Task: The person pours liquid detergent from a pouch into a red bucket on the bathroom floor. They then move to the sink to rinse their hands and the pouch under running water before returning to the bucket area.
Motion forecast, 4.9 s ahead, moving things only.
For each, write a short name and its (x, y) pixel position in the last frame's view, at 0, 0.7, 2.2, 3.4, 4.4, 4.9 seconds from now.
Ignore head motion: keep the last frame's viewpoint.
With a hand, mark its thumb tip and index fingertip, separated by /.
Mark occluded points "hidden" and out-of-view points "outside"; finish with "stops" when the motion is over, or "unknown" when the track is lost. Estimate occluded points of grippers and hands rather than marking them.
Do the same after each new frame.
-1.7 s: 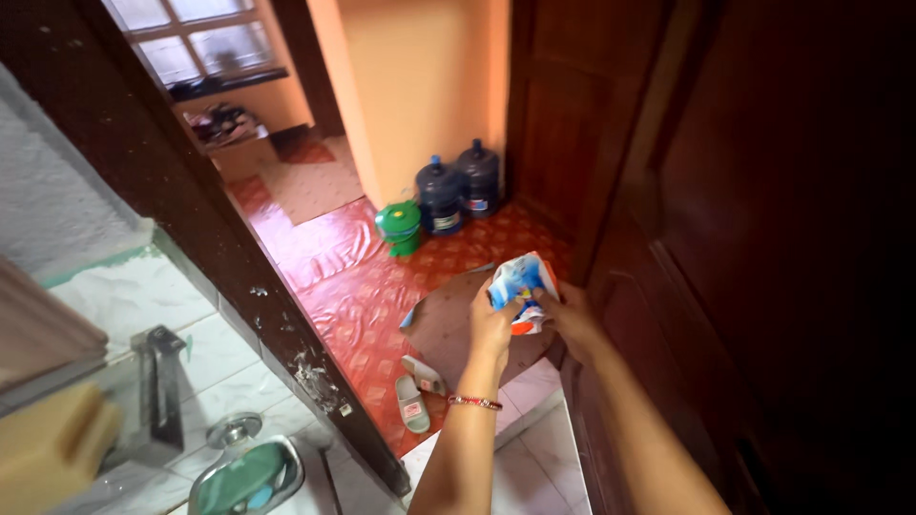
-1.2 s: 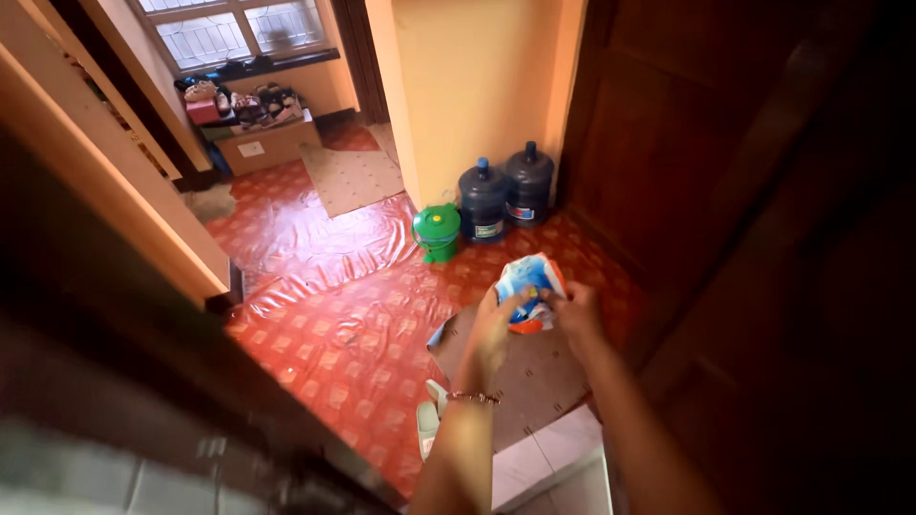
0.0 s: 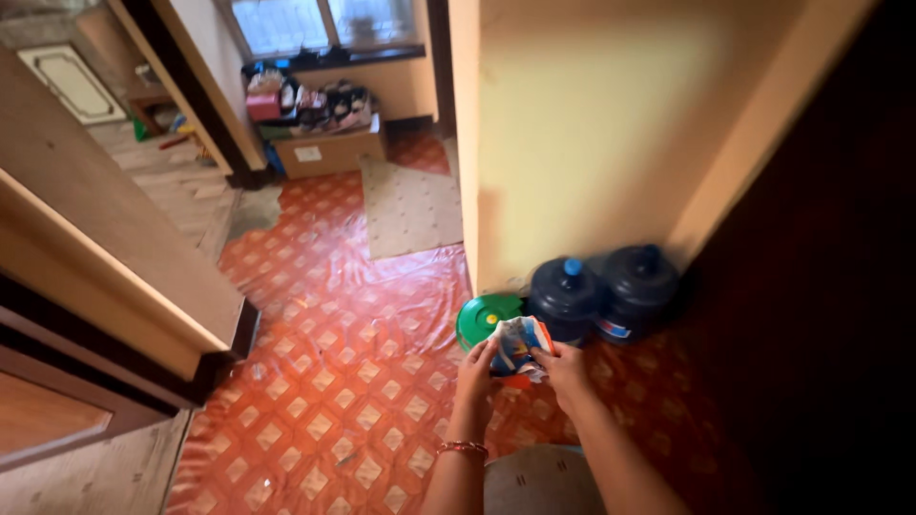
blue, white and orange detergent pouch: (520, 351) (524, 328) (535, 340) hidden hidden hidden
green bin lid with yellow knob: (490, 320) (490, 320) (534, 296) (521, 361) (521, 361) hidden
left hand: (493, 342)/(502, 337) (498, 318)/(510, 318) (507, 282)/(509, 279) (492, 334)/(497, 330) (443, 352)/(452, 340) outside
right hand: (531, 348)/(526, 348) (533, 331)/(530, 331) (546, 341)/(544, 343) (525, 338)/(521, 340) (480, 319)/(473, 321) (264, 459)/(262, 472)

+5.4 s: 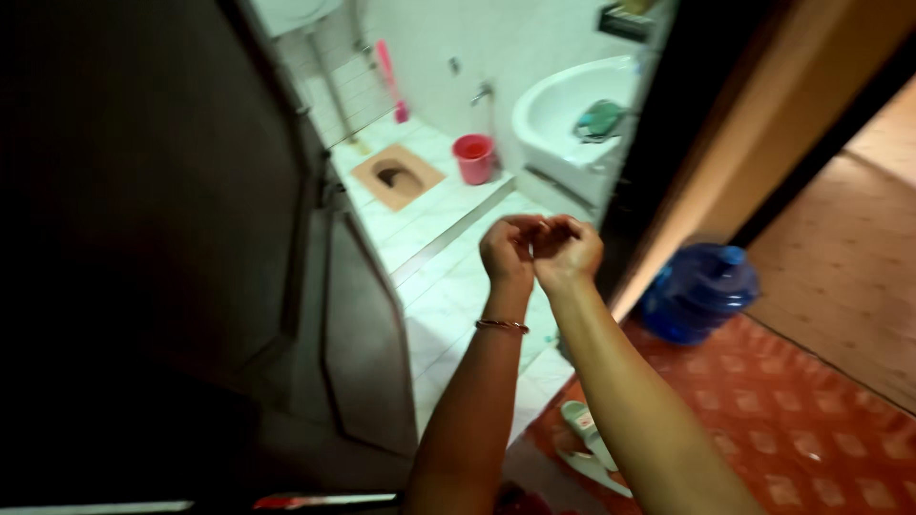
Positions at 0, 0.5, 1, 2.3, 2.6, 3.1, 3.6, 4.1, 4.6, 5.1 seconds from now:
chrome tap handle: hidden hidden hidden (713, 134) (713, 134) (713, 134) (722, 78) (722, 64) outside outside
left hand: (514, 230)/(530, 220) (416, 178)/(424, 169) (464, 111)/(469, 101) (590, 20)/(597, 19) (635, 44)/(644, 44) (689, 68)/(694, 74) (710, 78)/(711, 84) (726, 125)/(720, 126) (712, 86)/(707, 98) (703, 121)/(702, 126)
right hand: (572, 222)/(565, 222) (455, 173)/(447, 172) (495, 110)/(489, 109) (621, 55)/(614, 53) (653, 81)/(649, 80) (699, 109)/(688, 107) (732, 89)/(704, 106) (727, 117)/(720, 139) (718, 99)/(710, 100) (694, 99)/(695, 93)

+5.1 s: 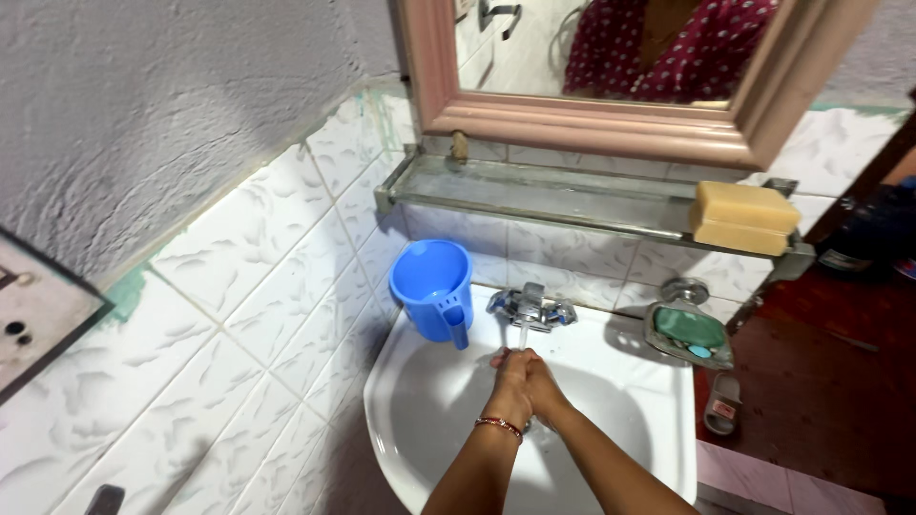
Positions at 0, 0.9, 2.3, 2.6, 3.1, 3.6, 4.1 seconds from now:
left hand: (523, 350)/(525, 351) (513, 345)/(521, 348) (542, 347)/(555, 350) (527, 336)/(531, 342) (504, 332)/(524, 331) (511, 335)/(523, 333) (537, 337)/(533, 338)
right hand: (520, 359)/(502, 358) (508, 338)/(509, 343) (527, 333)/(520, 351) (525, 337)/(507, 353) (511, 335)/(513, 339) (521, 328)/(516, 338) (558, 311)/(559, 302)

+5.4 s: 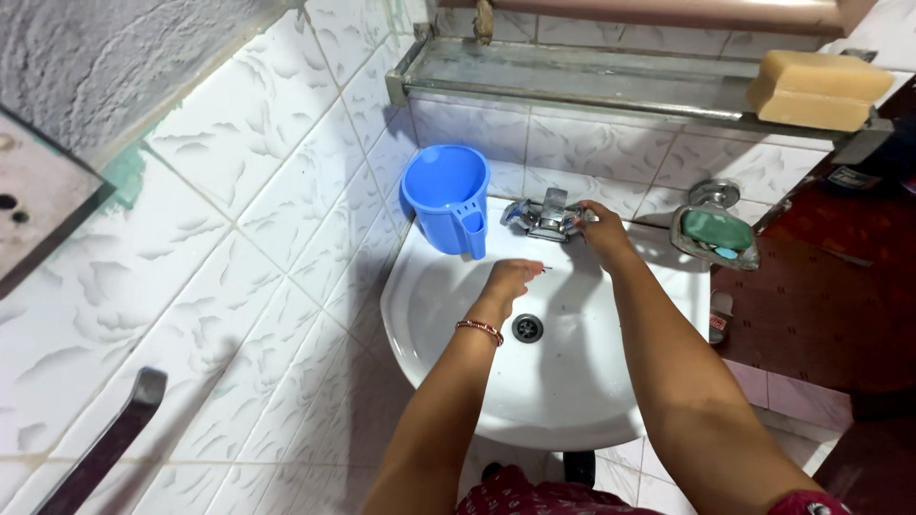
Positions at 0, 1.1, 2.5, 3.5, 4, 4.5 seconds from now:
left hand: (532, 269)/(541, 266) (547, 399)/(545, 373) (541, 279)/(535, 277) (562, 275)/(544, 251) (568, 333)/(568, 314) (754, 376)/(741, 374)
right hand: (572, 222)/(575, 207) (538, 330)/(542, 325) (528, 240)/(523, 238) (565, 230)/(563, 265) (573, 278)/(551, 296) (756, 337)/(740, 373)

